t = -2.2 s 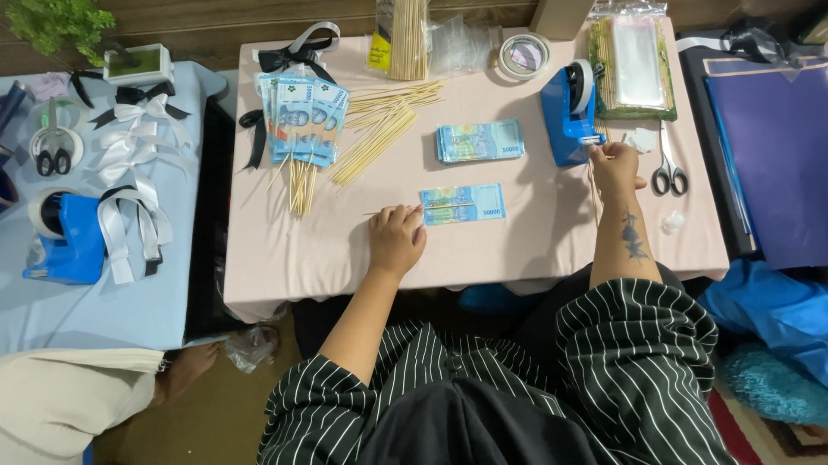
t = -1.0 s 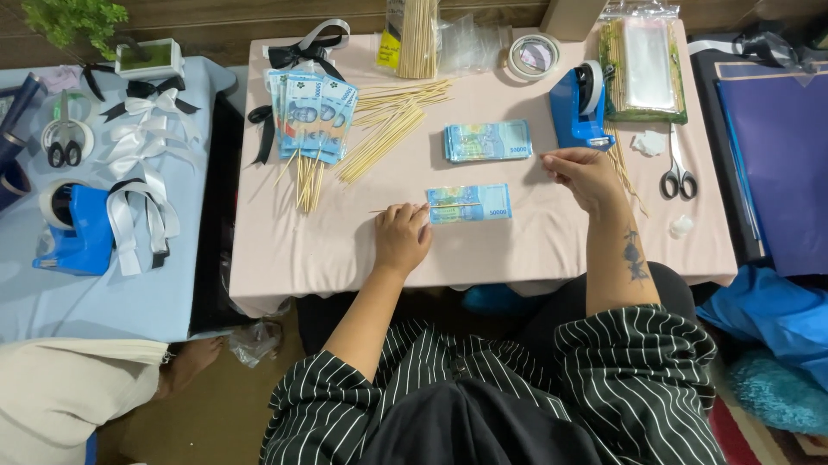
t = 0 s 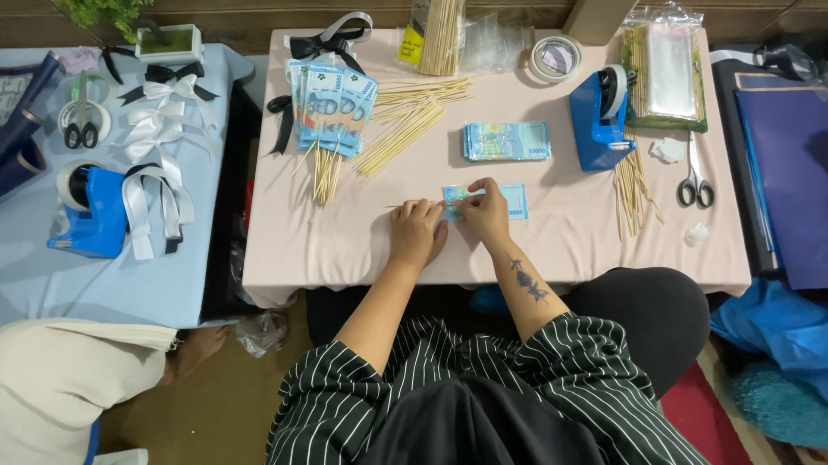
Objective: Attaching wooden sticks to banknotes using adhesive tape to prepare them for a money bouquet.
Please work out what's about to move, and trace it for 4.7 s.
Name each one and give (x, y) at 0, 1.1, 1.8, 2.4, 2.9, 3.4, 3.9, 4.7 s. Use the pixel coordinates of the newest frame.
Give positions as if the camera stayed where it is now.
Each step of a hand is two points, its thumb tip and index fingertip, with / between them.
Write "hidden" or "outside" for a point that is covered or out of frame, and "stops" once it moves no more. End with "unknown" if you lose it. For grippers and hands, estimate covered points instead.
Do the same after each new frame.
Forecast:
wooden stick: (440, 204) (440, 203) (441, 205) (442, 204) (439, 207) (435, 219) (426, 216) hidden
left hand: (445, 224)/(445, 208) (445, 224)/(443, 209) (445, 223)/(445, 207) (442, 223)/(451, 203) (420, 209)/(420, 208) (416, 221)/(417, 221) (415, 223)/(417, 214) (450, 251)/(441, 202)
right hand: (461, 204)/(471, 191) (458, 208)/(465, 193) (458, 209)/(456, 207) (464, 215)/(465, 199) (551, 201)/(553, 192) (544, 201)/(546, 193) (546, 189)/(543, 183) (488, 216)/(490, 182)

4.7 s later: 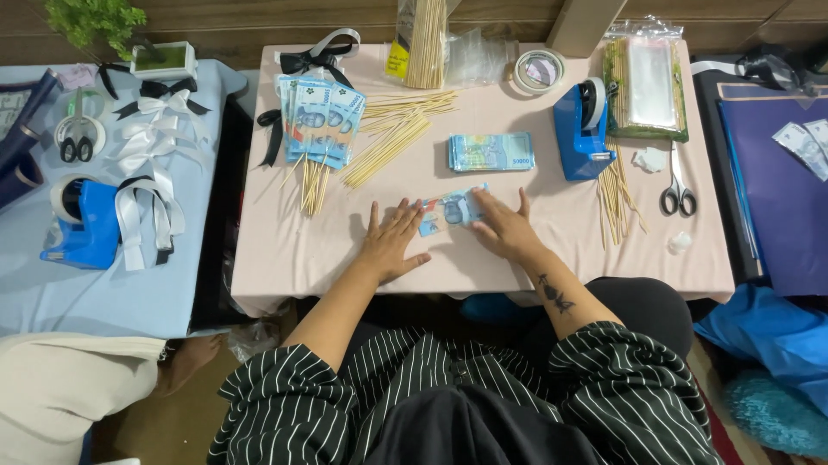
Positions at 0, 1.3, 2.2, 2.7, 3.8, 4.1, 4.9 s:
blue banknote: (453, 209) (328, 123) stops
blue banknote: hidden (494, 152) (495, 151) (501, 183) (473, 219) stops
wooden stick: hidden hidden (396, 191) (412, 218) (433, 218) stops
left hand: (433, 257)/(424, 210) (344, 164)/(342, 150) (382, 196)/(379, 193) (399, 220)/(396, 220) (423, 218)/(422, 218) (422, 219)/(422, 219) (424, 231)/(432, 222)
right hand: (470, 223)/(473, 190) (517, 196)/(534, 182) (513, 202)/(512, 168) (500, 205)/(496, 198) (485, 227)/(483, 212) stops

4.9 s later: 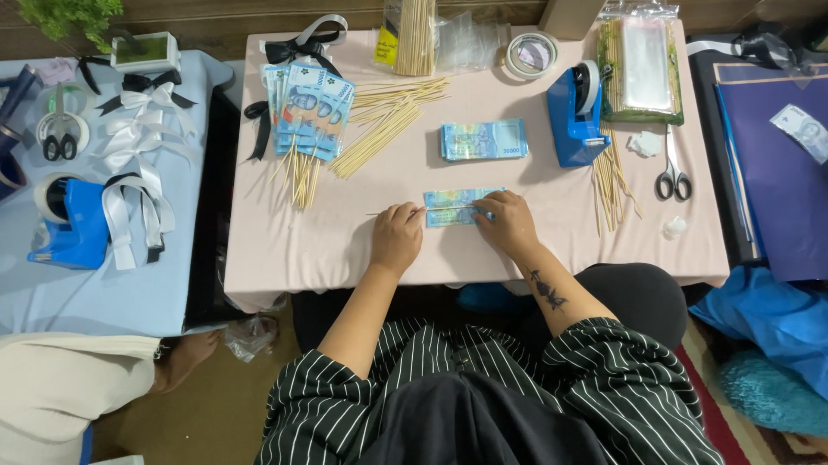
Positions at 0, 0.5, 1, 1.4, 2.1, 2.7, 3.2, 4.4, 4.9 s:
piece of clear tape: hidden hidden hidden hidden (597, 131) (592, 145) (568, 155) (476, 199) (476, 202)
right hand: (476, 215)/(473, 204) (476, 215)/(475, 208) (525, 168)/(519, 159) (603, 122)/(606, 129) (601, 136)/(605, 151) (590, 149)/(596, 152) (563, 154)/(566, 152) (473, 207)/(485, 190) (473, 207)/(486, 195)

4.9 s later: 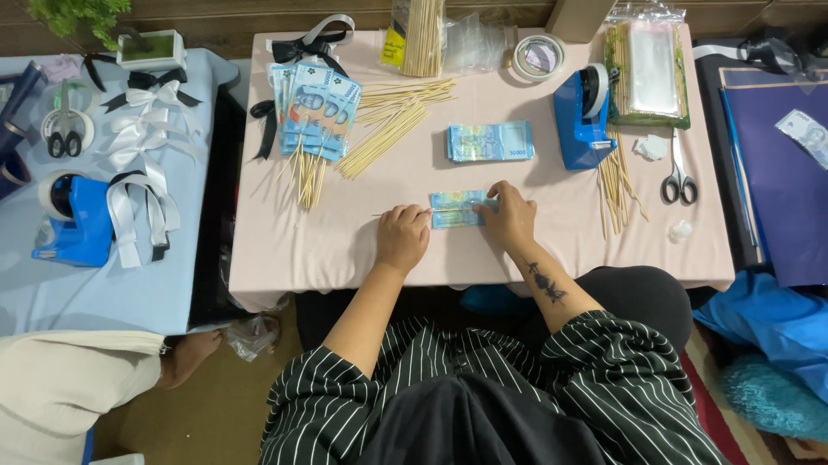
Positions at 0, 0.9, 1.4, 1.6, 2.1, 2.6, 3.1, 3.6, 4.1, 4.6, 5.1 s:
piece of clear tape: hidden hidden hidden (600, 126) (599, 146) (602, 147) (580, 158) (499, 191) (446, 206) (443, 206) hidden
right hand: (479, 209)/(491, 198) (604, 128)/(606, 121) (601, 123)/(602, 134) (601, 126)/(603, 132) (604, 152)/(611, 163) (600, 152)/(604, 153) (581, 155)/(586, 157) (500, 189)/(507, 170) (442, 208)/(453, 199) (437, 211)/(448, 205) (442, 215)/(441, 215)

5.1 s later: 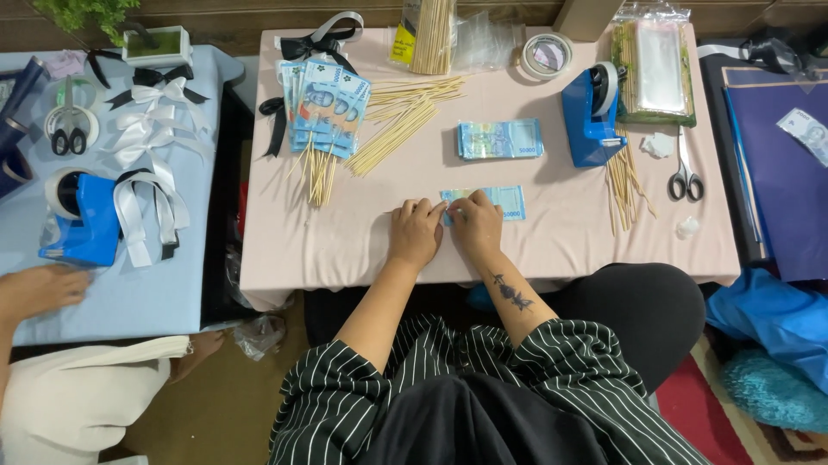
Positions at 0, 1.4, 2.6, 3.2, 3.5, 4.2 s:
blue banknote: (483, 204) (465, 196) (462, 197) (354, 106) (346, 115) (347, 117)
wooden stick: (440, 208) (422, 207) (415, 215) (332, 161) hidden hidden
left hand: (436, 223)/(445, 208) (415, 208)/(422, 188) (403, 224)/(403, 220) (331, 175)/(331, 173) (345, 158)/(345, 150) (394, 186)/(392, 176)
right hand: (455, 212)/(455, 212) (533, 189)/(530, 178) (526, 185)/(542, 172) stops

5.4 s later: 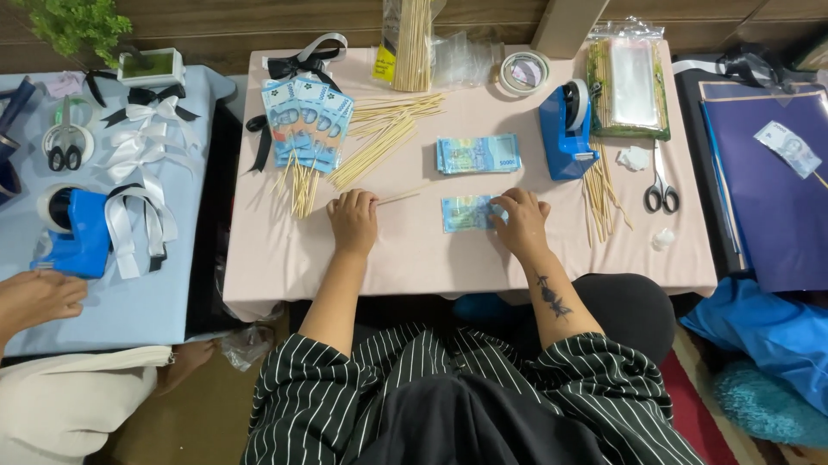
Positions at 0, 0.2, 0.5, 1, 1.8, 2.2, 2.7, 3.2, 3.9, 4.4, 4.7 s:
blue banknote: (479, 212) (467, 215) stops
wooden stick: (386, 200) (402, 219) (421, 221) stops
piece of clear tape: hidden hidden hidden hidden hidden hidden hidden (585, 138) (586, 159) (583, 160) (575, 167)
left hand: (374, 202)/(374, 201) (395, 210)/(395, 211) (405, 223)/(405, 221) (408, 225)/(409, 223) (418, 233)/(423, 223) stops
right hand: (497, 220)/(494, 205) (483, 227)/(483, 208) (477, 227)/(477, 208) (474, 226)/(473, 219) (475, 226)/(473, 220) (490, 213)/(485, 202) (601, 141)/(603, 135) (583, 139)/(585, 145) (586, 161)/(591, 171) (581, 162)/(584, 168) (577, 164)/(582, 168)

